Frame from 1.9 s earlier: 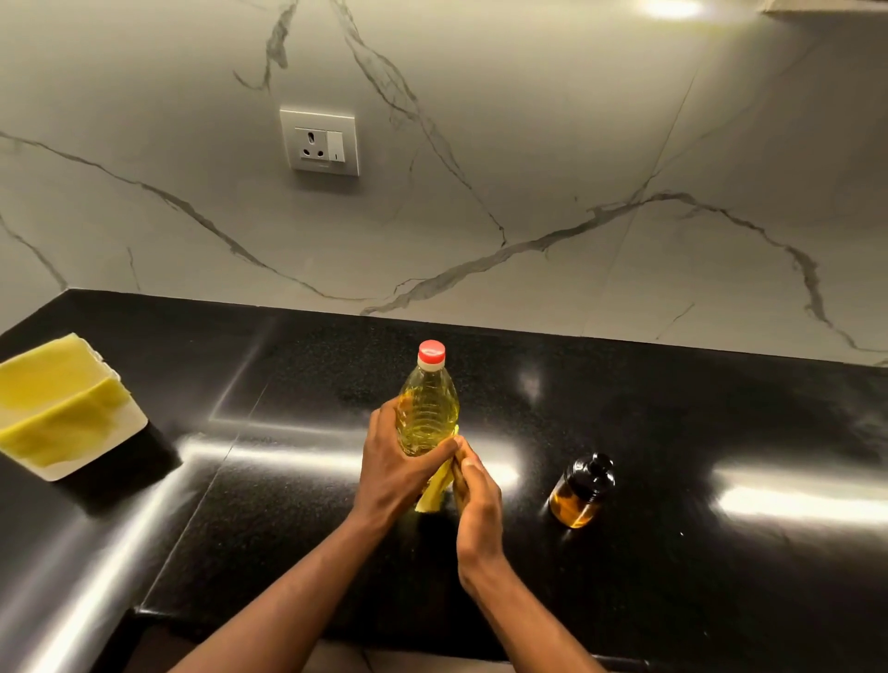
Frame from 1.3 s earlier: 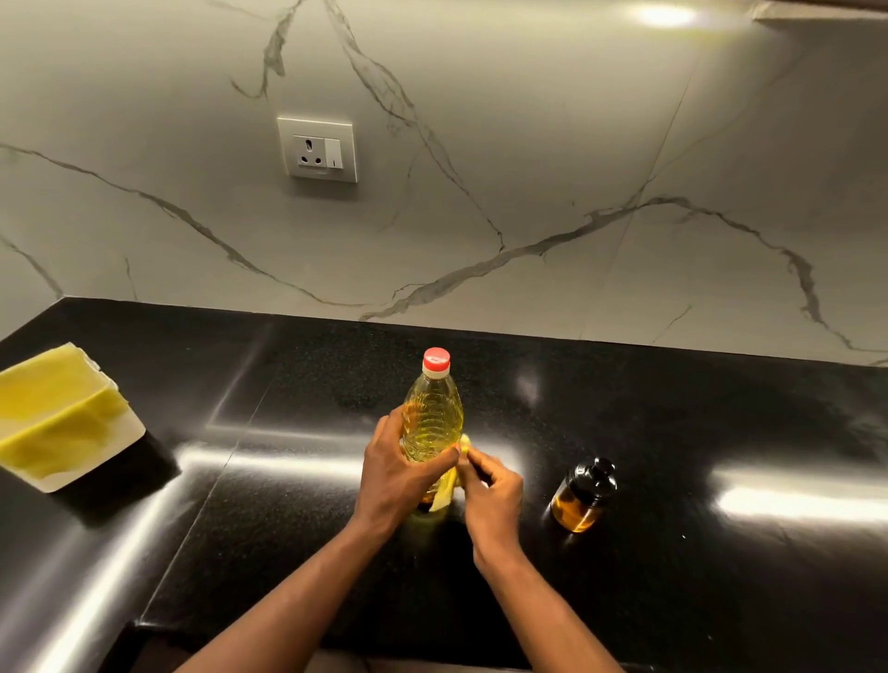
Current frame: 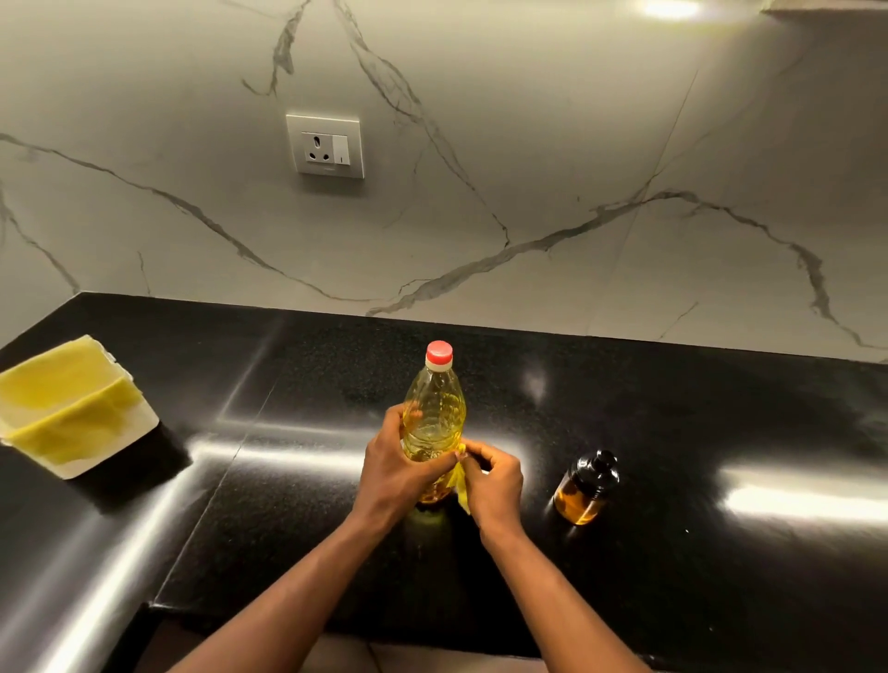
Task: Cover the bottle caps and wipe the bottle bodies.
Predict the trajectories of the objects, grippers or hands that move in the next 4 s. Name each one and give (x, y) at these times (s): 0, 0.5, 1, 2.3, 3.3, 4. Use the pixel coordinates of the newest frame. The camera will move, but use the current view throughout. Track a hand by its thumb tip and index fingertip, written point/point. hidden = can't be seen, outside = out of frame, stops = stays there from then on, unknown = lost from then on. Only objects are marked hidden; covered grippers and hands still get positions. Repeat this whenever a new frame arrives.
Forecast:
small yellow cloth: (461, 482) (468, 473) (469, 468) (448, 510) (448, 500) (445, 497)
right hand: (461, 454)/(454, 441) (469, 448)/(461, 436) (471, 445)/(464, 431) (450, 486)/(436, 477) (454, 473)/(445, 463) (456, 469)/(450, 457)

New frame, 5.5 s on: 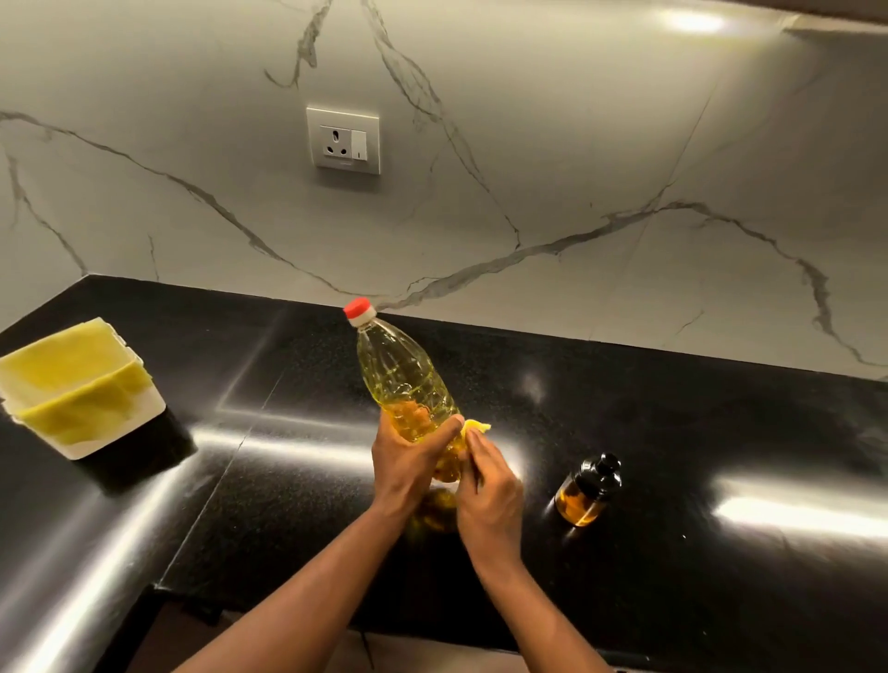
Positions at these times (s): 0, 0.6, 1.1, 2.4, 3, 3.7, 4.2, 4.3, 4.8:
clear oil bottle with red cap: (411, 393) (421, 356) (420, 361) (430, 367) (434, 370) (425, 376) (445, 370) (436, 369) (424, 381)
small yellow cloth: (473, 430) (480, 443) (476, 455) (490, 450) (478, 446) (464, 431) (481, 450) (485, 454) (481, 457)
left hand: (462, 421)/(422, 402) (469, 392)/(433, 369) (468, 400)/(429, 369) (476, 408)/(434, 373) (481, 411)/(441, 376) (469, 415)/(423, 380) (489, 415)/(449, 376) (483, 411)/(444, 375) (467, 419)/(426, 385)
right hand: (466, 457)/(472, 424) (519, 397)/(450, 411) (532, 412)/(453, 415) (540, 413)/(471, 416) (517, 385)/(460, 405) (518, 389)/(459, 412) (507, 396)/(445, 416) (504, 417)/(447, 431) (502, 429)/(455, 443)

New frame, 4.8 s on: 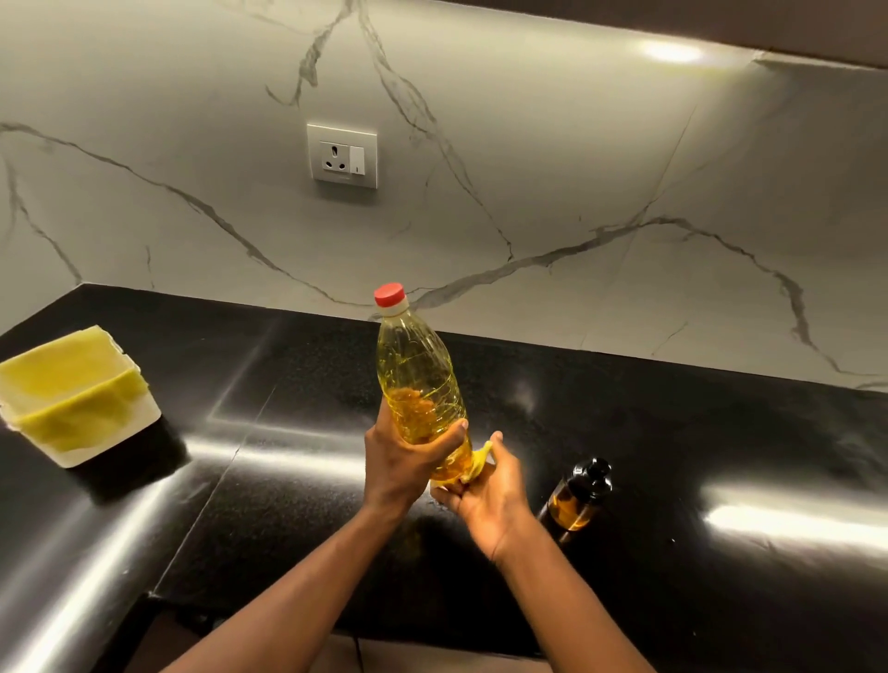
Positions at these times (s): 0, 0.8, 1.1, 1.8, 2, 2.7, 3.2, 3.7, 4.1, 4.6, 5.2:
clear oil bottle with red cap: (422, 386) (421, 384) (430, 362) (416, 370) stops
small yellow cloth: (476, 462) (464, 473) (480, 446) (475, 455) (474, 462) (571, 418) (638, 473) (612, 475) (612, 479) (612, 483) (612, 489)
left hand: (463, 424)/(423, 391) (465, 422)/(427, 389) (470, 402)/(430, 368) (447, 403)/(408, 374) (448, 410)/(403, 374) (514, 455)/(502, 435) (598, 501)/(570, 453) (597, 492)/(590, 477) (594, 494)/(591, 485) (602, 494)/(599, 472) (603, 491)/(596, 470)
right hand: (497, 434)/(450, 448) (480, 442)/(445, 444) (496, 415)/(458, 424) (482, 437)/(474, 438) (481, 446)/(472, 445) (579, 417)/(585, 406) (646, 457)/(635, 441) (611, 503)/(609, 468) (615, 483)/(601, 458) (614, 453)/(576, 464) (613, 473)/(599, 462)

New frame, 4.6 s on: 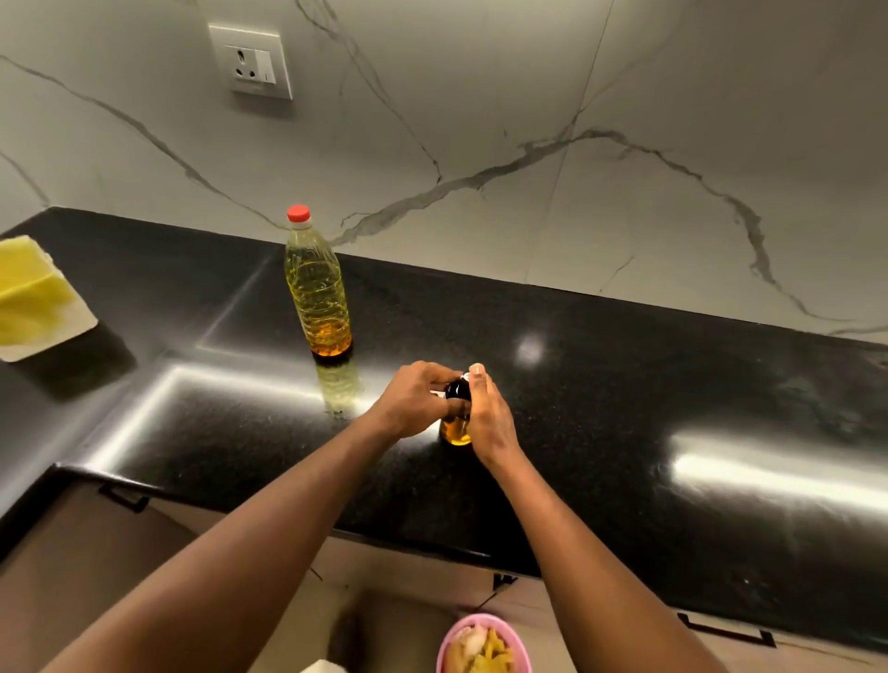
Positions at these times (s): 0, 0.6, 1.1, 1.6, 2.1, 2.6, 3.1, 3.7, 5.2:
small yellow cloth: (484, 399) (486, 405) (476, 427) (476, 429) (477, 423) (474, 375) (476, 400) (468, 384) (472, 408)
left hand: (467, 406)/(471, 387) (468, 404)/(470, 385) (469, 404)/(471, 384) (468, 403)/(473, 378) (468, 404)/(472, 380) (467, 402)/(475, 383) (469, 403)/(474, 381) (461, 402)/(469, 394) (459, 400)/(459, 402)
right hand: (476, 366)/(453, 379) (490, 390)/(478, 380) (491, 394)/(457, 392) (506, 384)/(456, 391) (504, 376)/(455, 384) (482, 391)/(472, 376) (480, 415)/(480, 391) (472, 392)/(463, 376) (468, 392)/(453, 387)

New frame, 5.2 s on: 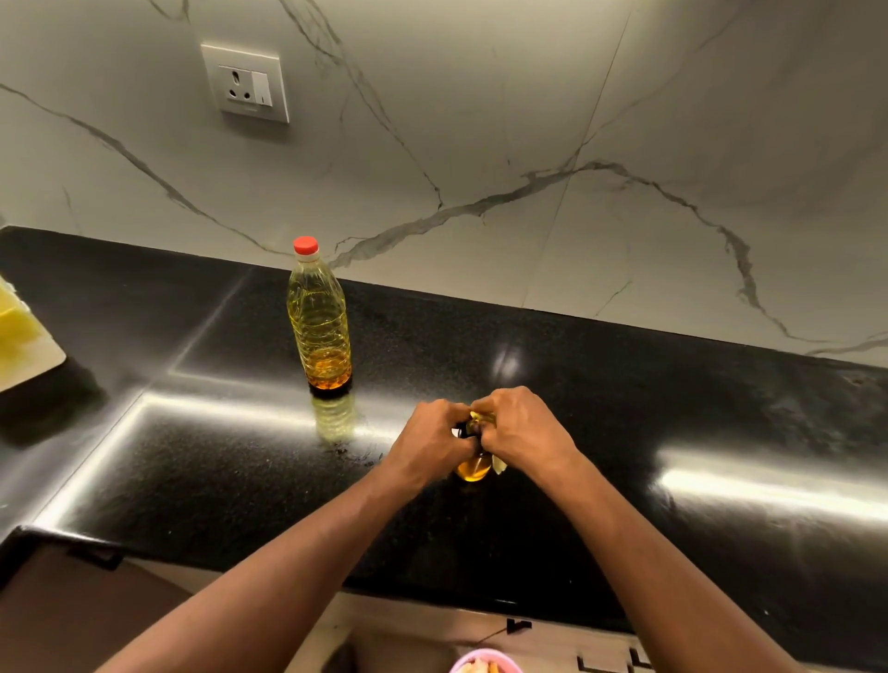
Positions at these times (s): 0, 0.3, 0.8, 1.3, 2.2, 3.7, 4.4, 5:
small yellow cloth: (491, 447) (491, 432) (494, 438) (501, 420) (498, 440) (490, 447) (481, 463) (494, 461)
left hand: (479, 439)/(476, 440) (488, 437)/(487, 428) (486, 440)/(487, 426) (491, 443)/(489, 425) (489, 443)/(488, 420) (488, 436)/(480, 419) (491, 439)/(478, 421) (472, 450)/(485, 416)
right hand: (487, 429)/(470, 424) (496, 416)/(484, 406) (505, 444)/(499, 423) (509, 428)/(494, 410) (511, 448)/(501, 419) (499, 444)/(496, 421) (486, 459)/(476, 440) (496, 461)/(478, 447)

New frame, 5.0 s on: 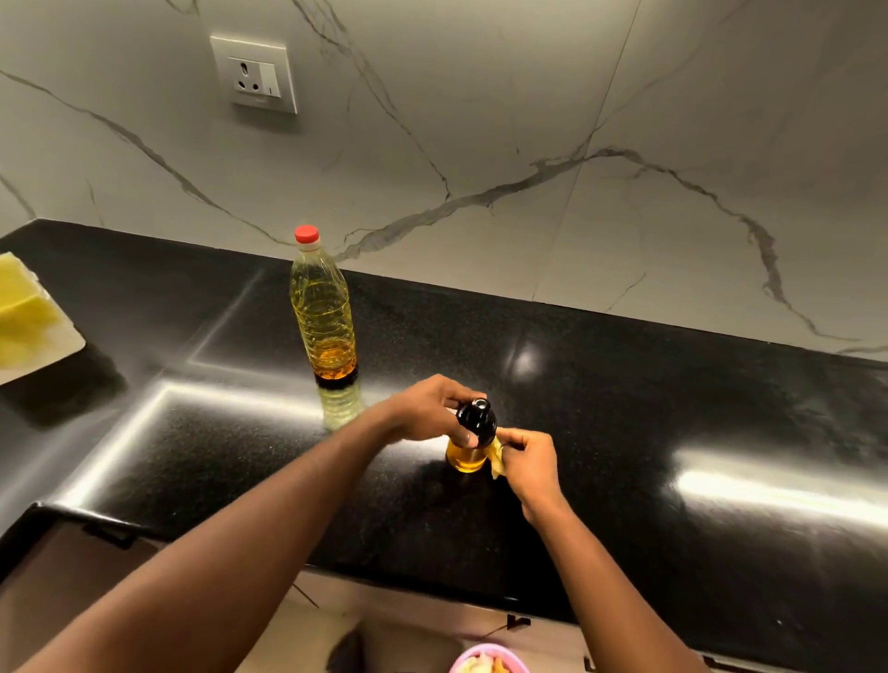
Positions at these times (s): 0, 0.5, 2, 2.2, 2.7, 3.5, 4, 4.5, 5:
small yellow cloth: (495, 455) (496, 428) (476, 466) (481, 453) (494, 464) (494, 414) (493, 428) (476, 476) hidden
left hand: (471, 443)/(486, 410) (486, 441)/(483, 409) (476, 444)/(481, 421) (469, 447)/(480, 426) (450, 439)/(485, 392) (478, 448)/(481, 425) (476, 446)/(480, 429) stops
right hand: (497, 455)/(479, 440) (500, 428)/(494, 403) (486, 469)/(471, 468) (485, 463)/(470, 442) (492, 468)/(480, 449) (495, 422)/(479, 406) (499, 434)/(489, 417) (481, 476)/(466, 475) (496, 425)/(464, 440)

